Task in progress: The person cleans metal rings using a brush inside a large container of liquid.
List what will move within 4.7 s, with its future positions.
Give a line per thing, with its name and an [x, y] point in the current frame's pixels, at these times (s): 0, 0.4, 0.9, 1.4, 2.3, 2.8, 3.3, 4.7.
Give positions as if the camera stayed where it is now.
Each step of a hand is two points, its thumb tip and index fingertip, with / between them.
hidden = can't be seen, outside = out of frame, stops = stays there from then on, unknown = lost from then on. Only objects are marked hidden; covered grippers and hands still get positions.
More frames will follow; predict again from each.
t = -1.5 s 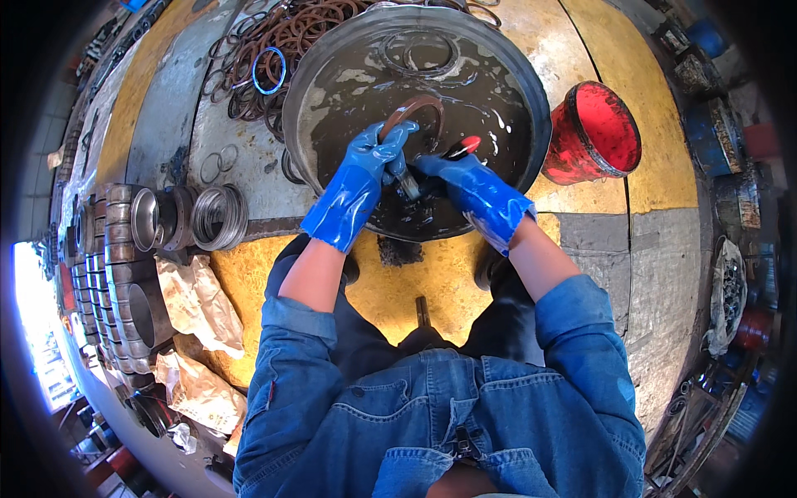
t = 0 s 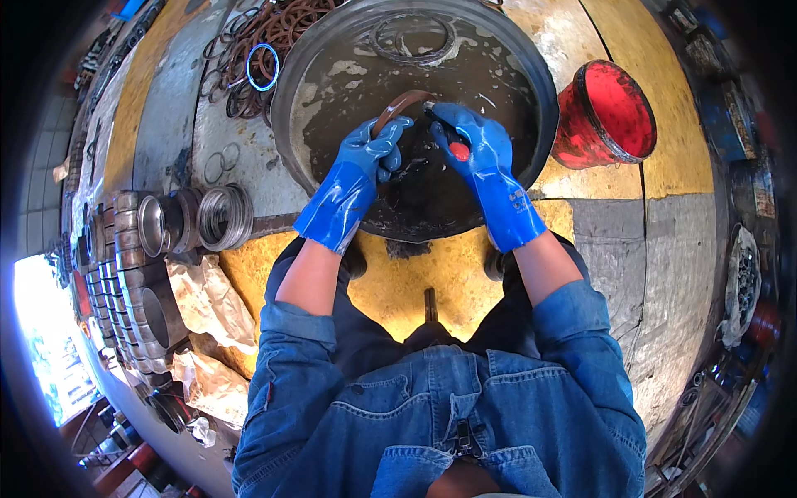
reddish-brown metal ring: [405, 131] [410, 125] [385, 103] [416, 149] [398, 129] [391, 131] [394, 133] [378, 137]
paintbrush with red-tipped black handle: [446, 132] [443, 161] [453, 149] [447, 155] [437, 144] [467, 122] [488, 123] [451, 144]
left hand: [399, 126]/[407, 124] [400, 127]/[409, 123] [322, 106]/[345, 92] [419, 159]/[421, 121] [382, 118]/[390, 118] [391, 145]/[388, 134] [365, 138]/[368, 120] [360, 134]/[362, 123]
right hand: [440, 127]/[436, 113] [421, 157]/[418, 161] [442, 132]/[432, 141] [448, 159]/[446, 150] [420, 146]/[421, 147] [470, 111]/[460, 108] [486, 105]/[481, 107] [446, 140]/[447, 142]

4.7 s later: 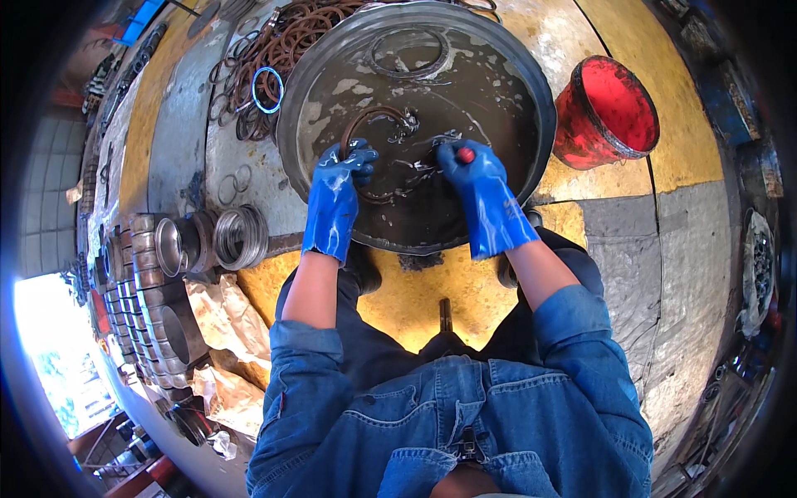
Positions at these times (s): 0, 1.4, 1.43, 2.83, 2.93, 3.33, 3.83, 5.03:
reddish-brown metal ring: [380, 154] [385, 154] [386, 153] [383, 129] [385, 129] [412, 166] [391, 167] [382, 150]
paintbrush with red-tipped black handle: [451, 156] [447, 140] [448, 144] [446, 159] [449, 156] [440, 168] [397, 170] [447, 142]
left hand: [362, 154]/[363, 142] [367, 146]/[374, 135] [367, 146]/[374, 134] [322, 136]/[339, 120] [336, 138]/[345, 123] [399, 173]/[402, 144] [365, 151]/[368, 142] [360, 142]/[367, 130]
right hand: [446, 152]/[447, 154] [430, 140]/[431, 137] [431, 145]/[431, 145] [430, 149]/[428, 161] [428, 150]/[429, 160] [436, 175]/[435, 159] [396, 168]/[385, 154] [434, 146]/[434, 142]

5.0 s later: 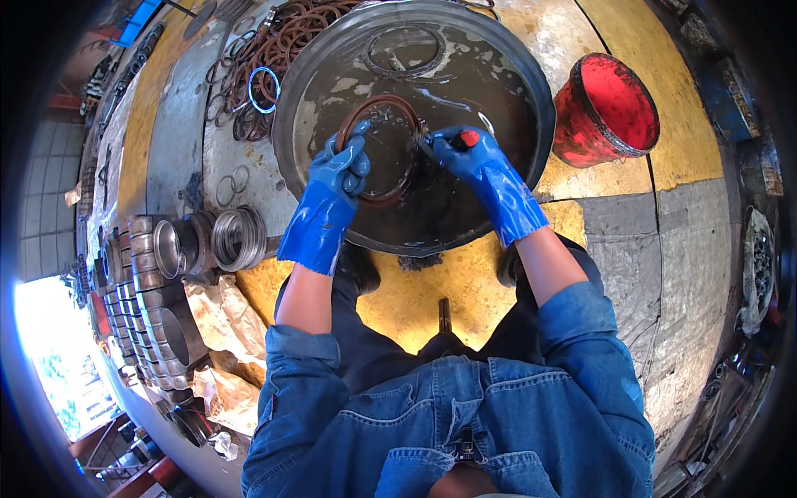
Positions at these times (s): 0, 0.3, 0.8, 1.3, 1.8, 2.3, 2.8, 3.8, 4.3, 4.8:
reddish-brown metal ring: [380, 149] [372, 146] [392, 150] [363, 128] [399, 161] [385, 167] [383, 157] [376, 145] [388, 150] [403, 145]
paintbrush with red-tipped black handle: [446, 141] [422, 181] [439, 149] [445, 155] [446, 154] [443, 136] [450, 132] [435, 162] [424, 149] [423, 177]
left hand: [357, 142]/[364, 130] [357, 140]/[359, 127] [378, 146]/[382, 134] [329, 134]/[337, 119] [374, 149]/[359, 117] [361, 146]/[363, 140] [360, 145]/[365, 133] [359, 141]/[362, 127] [379, 147]/[382, 136] [393, 149]/[395, 138]
right hand: [432, 145]/[432, 141] [413, 180]/[409, 184] [429, 152]/[428, 148] [429, 150]/[433, 162] [437, 161]/[441, 155] [433, 143]/[429, 131] [436, 128]/[433, 129] [425, 167]/[423, 165] [424, 149]/[412, 133] [418, 169]/[414, 176]

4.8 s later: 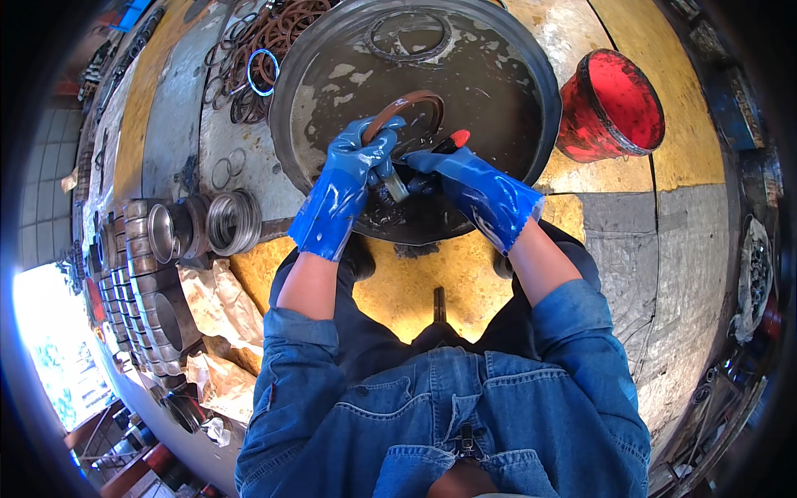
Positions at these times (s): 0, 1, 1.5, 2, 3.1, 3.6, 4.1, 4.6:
reddish-brown metal ring: [403, 131] [373, 122] [376, 137] [376, 132] [382, 112] [355, 118] [392, 122] [400, 117]
paintbrush with red-tipped black handle: [423, 164] [419, 159] [476, 122] [454, 128] [458, 127] [453, 137] [515, 95] [535, 94]
left hand: [393, 135]/[396, 123] [352, 117]/[356, 105] [352, 123]/[364, 115] [349, 127]/[367, 118] [380, 131]/[393, 127] [390, 160]/[383, 156] [421, 175]/[415, 171] [405, 171]/[407, 165]
right hand: [418, 155]/[413, 163] [410, 160]/[403, 155] [463, 119]/[462, 117] [440, 132]/[438, 134] [448, 128]/[452, 123] [441, 135]/[438, 122] [510, 89]/[508, 83] [531, 81]/[526, 77]

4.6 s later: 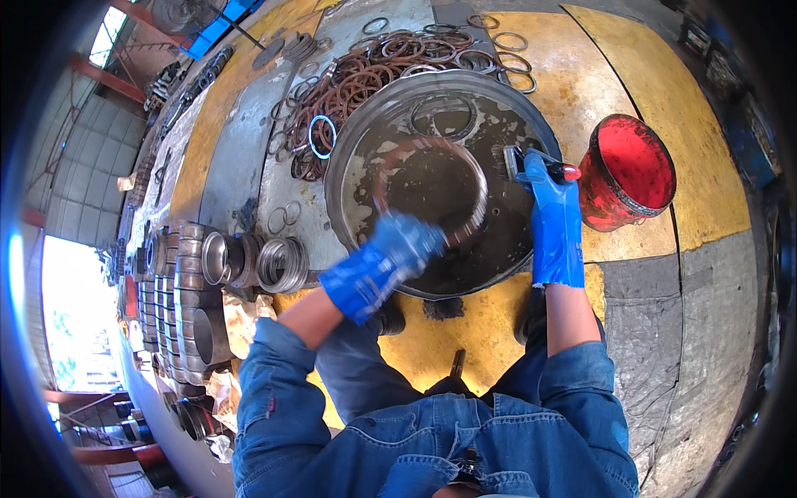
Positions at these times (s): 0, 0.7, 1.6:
paintbrush with red-tipped black handle: [539, 168] [522, 185] [478, 207]
left hand: [431, 237]/[433, 232] [416, 131]/[422, 142] [428, 146]/[430, 144]
right hand: [533, 158]/[532, 153] [510, 178]/[511, 175] [470, 204]/[471, 207]

